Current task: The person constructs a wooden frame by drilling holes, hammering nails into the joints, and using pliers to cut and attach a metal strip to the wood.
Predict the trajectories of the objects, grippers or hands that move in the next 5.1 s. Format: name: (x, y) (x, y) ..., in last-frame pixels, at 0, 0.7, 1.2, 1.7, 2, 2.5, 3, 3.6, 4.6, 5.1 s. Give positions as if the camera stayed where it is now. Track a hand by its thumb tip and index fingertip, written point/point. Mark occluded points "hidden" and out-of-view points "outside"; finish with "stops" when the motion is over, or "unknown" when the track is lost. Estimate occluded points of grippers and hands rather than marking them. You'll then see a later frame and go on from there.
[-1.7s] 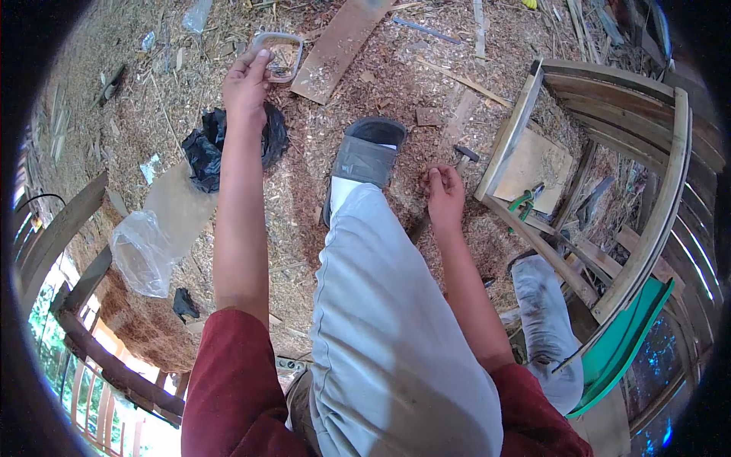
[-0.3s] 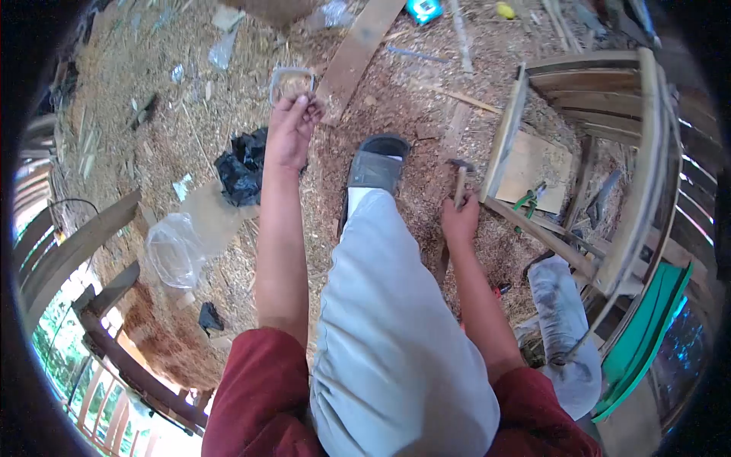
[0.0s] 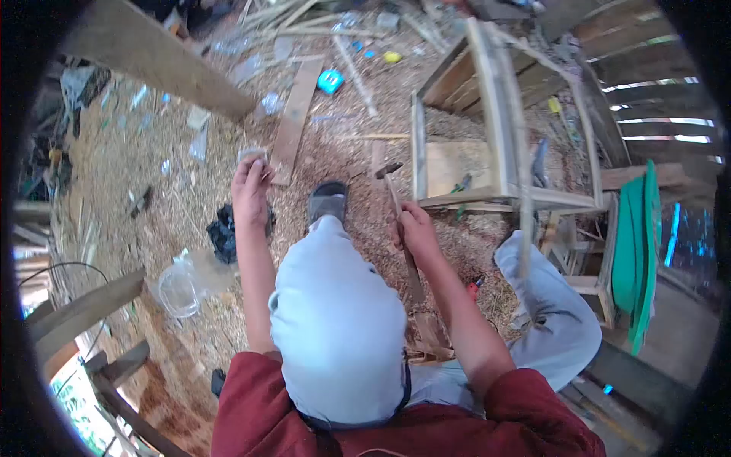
hammer with wooden handle: (403, 232) (594, 299) (542, 251) (549, 258) (543, 258) (541, 257) (535, 255) (533, 254) stops
long thin wooden slat: (521, 143) (521, 143) (522, 148) (528, 156) (524, 159) (524, 163) (526, 164) (530, 167) stops
left hand: (258, 164)/(256, 156) (678, 298)/(687, 272) (581, 145)/(573, 133) (555, 138)/(550, 126) (550, 149)/(548, 139) (551, 179)/(553, 169) (534, 194)/(540, 187) (535, 190)/(537, 181) (528, 191)/(533, 184) (528, 193)/(532, 186)
right hand: (399, 215)/(391, 210) (603, 252)/(598, 259) (530, 221)/(536, 219) (533, 226)/(536, 225) (526, 226)/(532, 223) stops

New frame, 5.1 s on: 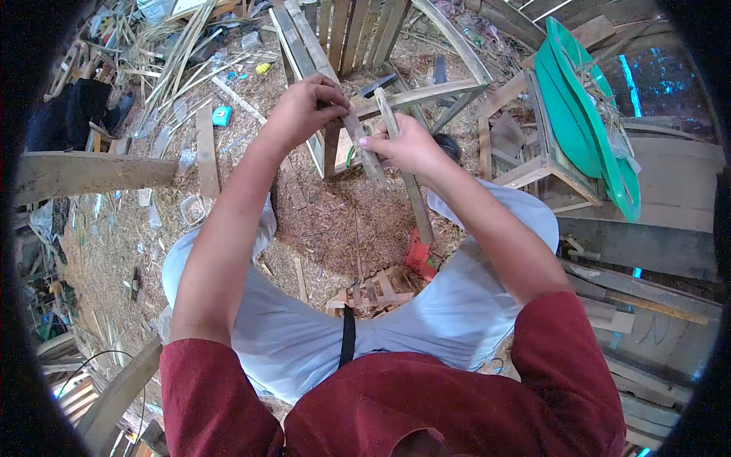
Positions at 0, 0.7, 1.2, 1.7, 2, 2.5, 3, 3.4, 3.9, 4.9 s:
hammer with wooden handle: (403, 160) (414, 158) (415, 220) (361, 230) stops
red corded electric drill: (419, 255) (419, 255) (419, 255) (418, 245) (412, 243) (439, 230) (461, 136) (383, 125) (368, 135) (325, 131)
left hand: (341, 112)/(344, 105) (341, 99)/(340, 92) (366, 125)/(369, 116) (324, 73)/(322, 71) (309, 81)/(309, 81) (288, 100)/(296, 105) (361, 134)/(313, 133) (365, 134)/(332, 122) (362, 136)/(342, 120) (369, 142)/(339, 124)
right hand: (362, 142)/(379, 136) (388, 123)/(393, 132) (409, 199)/(418, 196) (414, 270)/(425, 257) (406, 272)/(415, 243) (435, 234)/(436, 231) (484, 178)/(469, 150) (431, 128)/(433, 102) (416, 130)/(423, 103) (363, 138)/(387, 103)

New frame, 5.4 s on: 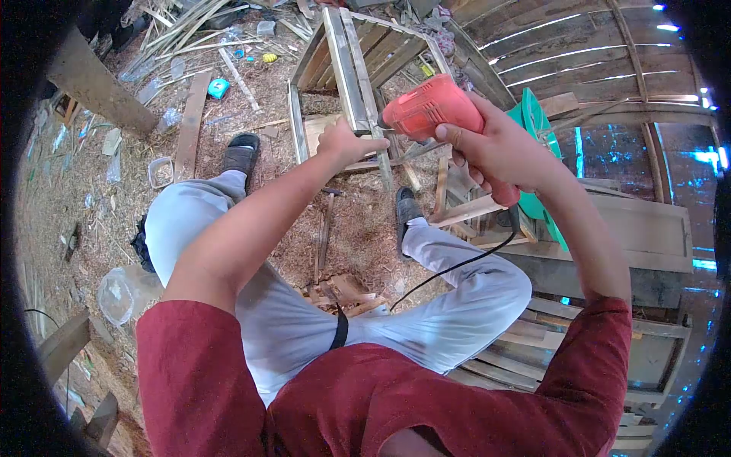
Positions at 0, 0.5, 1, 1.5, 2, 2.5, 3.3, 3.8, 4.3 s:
right hand: (439, 134)/(443, 118) (444, 129)/(445, 117) (445, 129)/(447, 122) (445, 129)/(448, 127) (442, 130)/(450, 134) (441, 127)/(450, 134) (436, 129)/(447, 129) stops

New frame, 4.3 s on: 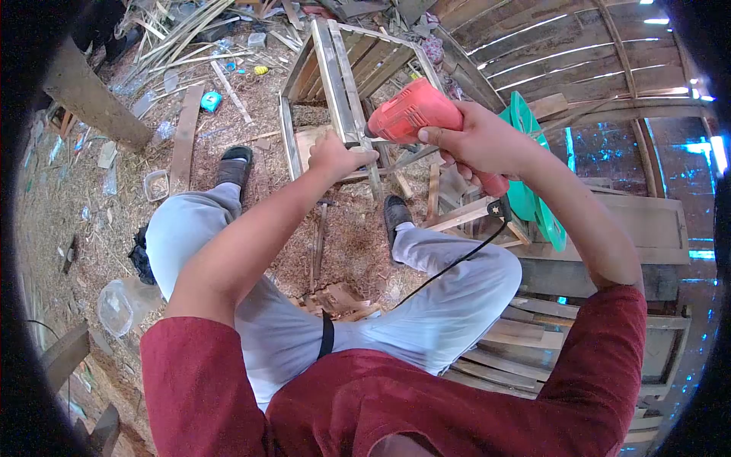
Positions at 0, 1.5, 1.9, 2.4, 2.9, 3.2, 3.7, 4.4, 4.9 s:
red corded electric drill: (420, 117) (400, 116) (401, 116) (401, 116) (401, 115) (405, 116) stops
right hand: (418, 137)/(428, 135) (396, 143)/(407, 136) (397, 140)/(409, 137) (397, 139)/(411, 137) (397, 137)/(411, 137) (402, 137)/(412, 137) (408, 135)/(420, 136) (409, 138)/(417, 136) (402, 143)/(412, 136)

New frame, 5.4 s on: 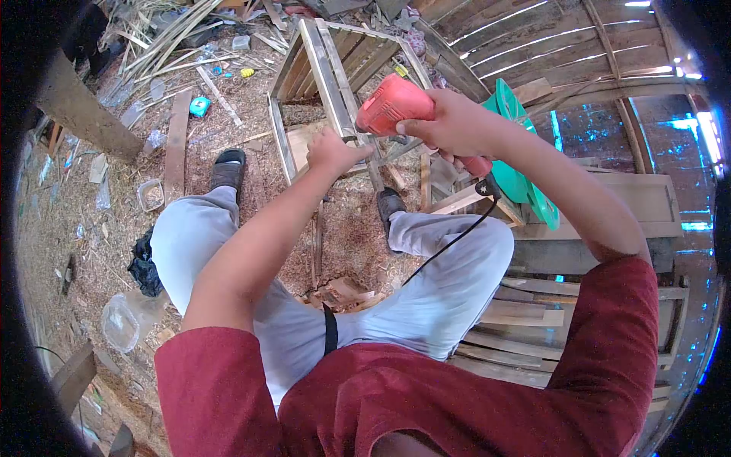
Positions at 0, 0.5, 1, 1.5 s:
red corded electric drill: (401, 110) (419, 98) (414, 115) (409, 114)
right hand: (400, 132)/(410, 127) (422, 111)/(425, 112) (417, 129)/(422, 123) (409, 129)/(413, 118)

